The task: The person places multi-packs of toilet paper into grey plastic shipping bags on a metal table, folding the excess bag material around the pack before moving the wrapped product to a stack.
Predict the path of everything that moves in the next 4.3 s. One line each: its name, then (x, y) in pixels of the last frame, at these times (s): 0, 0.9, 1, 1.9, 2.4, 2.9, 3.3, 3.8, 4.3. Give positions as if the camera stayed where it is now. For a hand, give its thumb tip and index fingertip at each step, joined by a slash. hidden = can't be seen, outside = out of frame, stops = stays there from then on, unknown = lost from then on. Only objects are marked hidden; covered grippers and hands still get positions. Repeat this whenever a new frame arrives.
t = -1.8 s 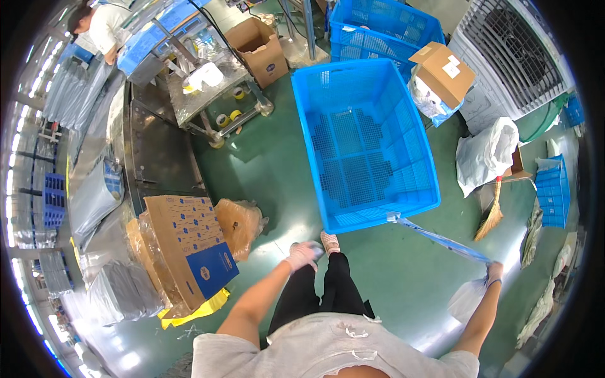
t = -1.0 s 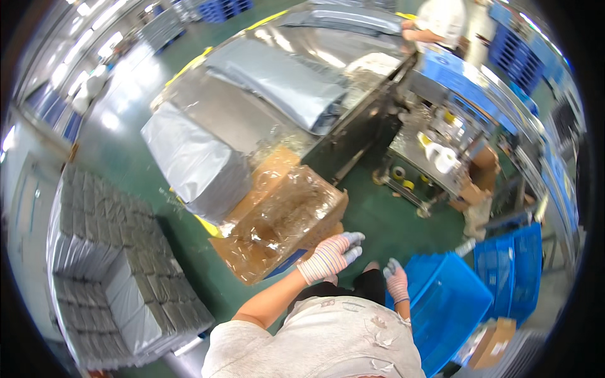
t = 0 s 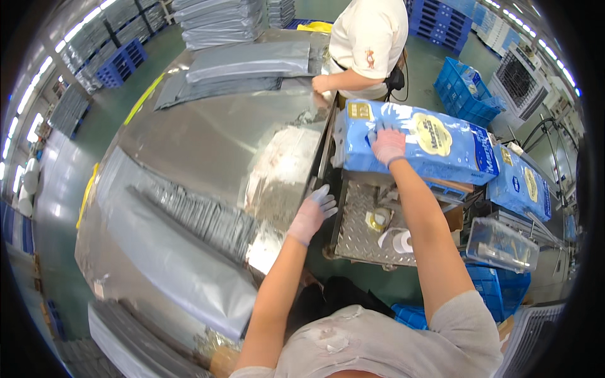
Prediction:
blue toilet paper multi-pack: (416, 140) (242, 145) (221, 148) (201, 134) stops
grey plastic shipping bag with pack inside: (175, 250) (175, 250) (177, 264) (207, 259) (202, 262) (212, 275) (216, 267) (207, 256) (197, 255)
left hand: (324, 188)/(328, 189) (138, 159)/(139, 158) (122, 185)/(123, 182) (247, 338)/(235, 337) (261, 321)/(255, 316) (289, 286)/(285, 285) outside outside outside
right hand: (371, 133)/(379, 129) (312, 166)/(291, 144) (281, 164)/(265, 145) (269, 265)/(265, 256) (285, 276)/(281, 274) (295, 279)/(288, 278) (300, 269)/(296, 269) (293, 251)/(285, 250) (290, 263)/(290, 265)

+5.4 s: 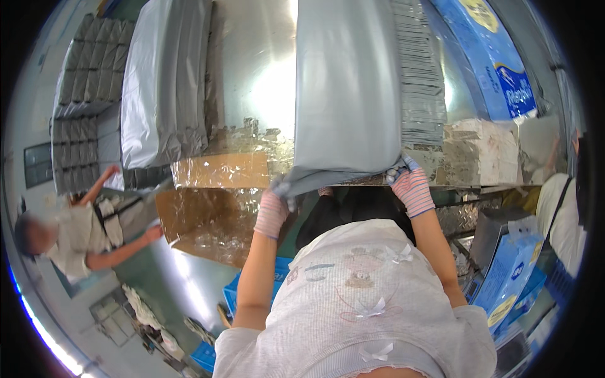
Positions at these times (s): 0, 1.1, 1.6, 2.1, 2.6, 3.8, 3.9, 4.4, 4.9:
grey plastic shipping bag with pack inside: (347, 85) (271, 19) (106, 73) (130, 80) (139, 14) stops
blue toilet paper multi-pack: (510, 279) (510, 279) (510, 279) (510, 279) (510, 279) (515, 244) (515, 234) (442, 51) (397, 44)
left hand: (287, 178)/(281, 167) (201, 101)/(222, 73) (95, 151)/(107, 135) (164, 170)/(166, 166) (151, 96)/(159, 93) (280, 63)/(272, 63) (298, 69)/(280, 68) (355, 90)/(345, 77) (406, 135)/(389, 113)
right hand: (404, 154)/(400, 161) (345, 99)/(353, 74) (133, 149)/(156, 100) (192, 145)/(208, 117) (276, 134)/(276, 131) (512, 192)/(511, 194) (509, 183)/(508, 185) outside (451, 66)/(459, 62)

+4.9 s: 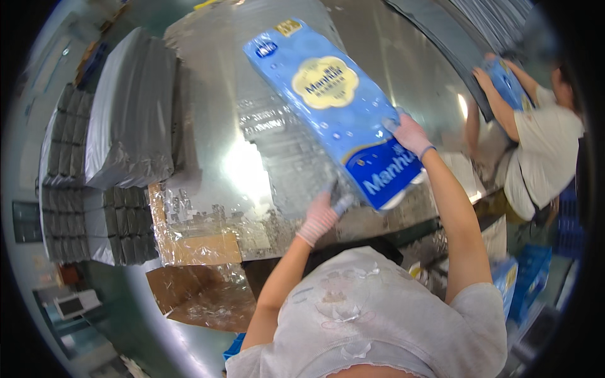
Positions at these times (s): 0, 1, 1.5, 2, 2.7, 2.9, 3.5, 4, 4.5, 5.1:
blue toilet paper multi-pack: (336, 112) (305, 174) (305, 174) (305, 174) hidden hidden hidden hidden hidden hidden
grey plastic shipping bag: (274, 19) (274, 19) (279, 26) (276, 38) (300, 123) (302, 144) (302, 176) (304, 177) (301, 177) (298, 149)
left hand: (349, 198)/(334, 180) (250, 188)/(249, 181) (243, 106)/(241, 105) (246, 108)/(244, 107) (313, 247)/(306, 247) (277, 250)/(279, 247) (351, 246)/(349, 237) (213, 286)/(212, 284) (288, 228)/(263, 189) (251, 210)/(255, 203)
right hand: (385, 120)/(395, 111) (352, 157)/(349, 157) (318, 61)/(319, 61) (329, 84)/(330, 77) (338, 246)/(333, 238) (353, 244)/(353, 245) (355, 249)/(350, 242) (364, 247)/(361, 238) (356, 234)/(356, 235) (372, 184)/(363, 196)

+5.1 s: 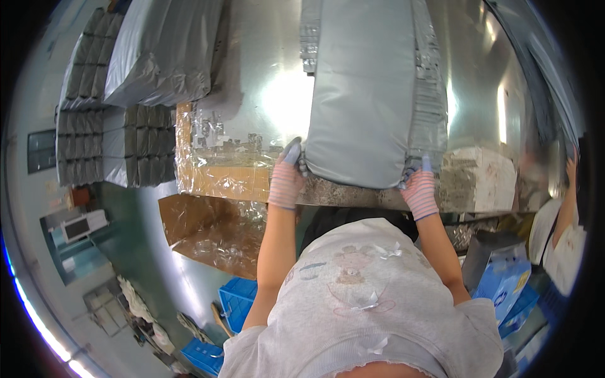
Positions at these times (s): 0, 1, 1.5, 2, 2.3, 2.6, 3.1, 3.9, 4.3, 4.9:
grey plastic shipping bag: (361, 94) (213, 13) (121, 13) stops
blue toilet paper multi-pack: (503, 288) (503, 288) (503, 288) (504, 206) (497, 178) (488, 172) (452, 153) (372, 71) (354, 75) (352, 124)
left hand: (294, 149)/(298, 142) (136, 102)/(149, 79) (92, 56)/(89, 59) (260, 116)/(266, 108) (342, 151)/(347, 143) (377, 154)/(382, 151) (437, 120)/(445, 139) (341, 156)/(338, 137) (328, 190)/(332, 182) (287, 181)/(292, 176)
right hand: (424, 155)/(412, 165) (216, 70)/(259, 4) (112, 60)/(135, 42) (495, 176)/(496, 185) (512, 196)/(518, 202) (524, 223)/(528, 227) (492, 156)/(486, 159) (415, 158)/(413, 148) (390, 187)/(390, 181) (408, 192)/(406, 186)

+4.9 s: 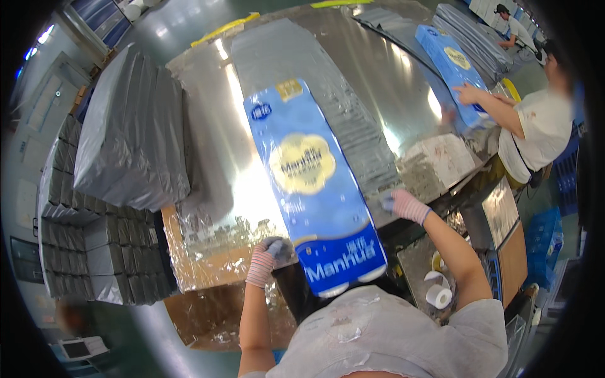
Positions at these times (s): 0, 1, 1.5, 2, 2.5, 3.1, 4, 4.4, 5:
grey plastic shipping bag: (279, 55) (276, 57) (281, 62) (310, 143) (309, 159) (314, 168) (316, 180) (320, 180) (323, 175)
left hand: (280, 243)/(283, 239) (249, 106)/(239, 95) (265, 135)/(261, 137) (316, 274)/(317, 273) (302, 260)/(300, 258) (356, 241)/(354, 234) (237, 294)/(225, 285) (279, 254)/(279, 247) (294, 280)/(295, 285)
right hand: (381, 205)/(378, 203) (321, 77)/(320, 76) (335, 107)/(334, 107) (387, 241)/(385, 242) (384, 233)/(384, 229) (375, 236)/(371, 236) (374, 226)/(381, 209) (384, 225)/(384, 226) (393, 218)/(392, 224)

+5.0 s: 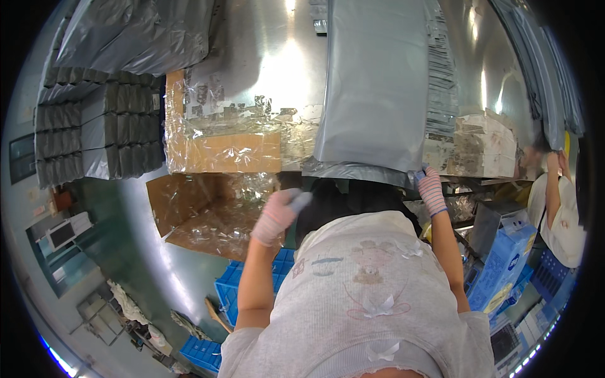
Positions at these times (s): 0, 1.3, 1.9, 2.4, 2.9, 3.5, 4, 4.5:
grey plastic shipping bag: (373, 85) (380, 79) (379, 70) (381, 55) (381, 12) hidden hidden hidden
left hand: (305, 196)/(302, 201) (342, 148)/(328, 102) (333, 150)/(310, 129) (312, 91)/(315, 92) (347, 66)/(342, 58) (53, 51)/(76, 11) unknown
right hand: (422, 168)/(419, 174) (420, 167)/(417, 170) (435, 132)/(435, 143) (444, 110)/(440, 120) (443, 79)/(426, 75) unknown

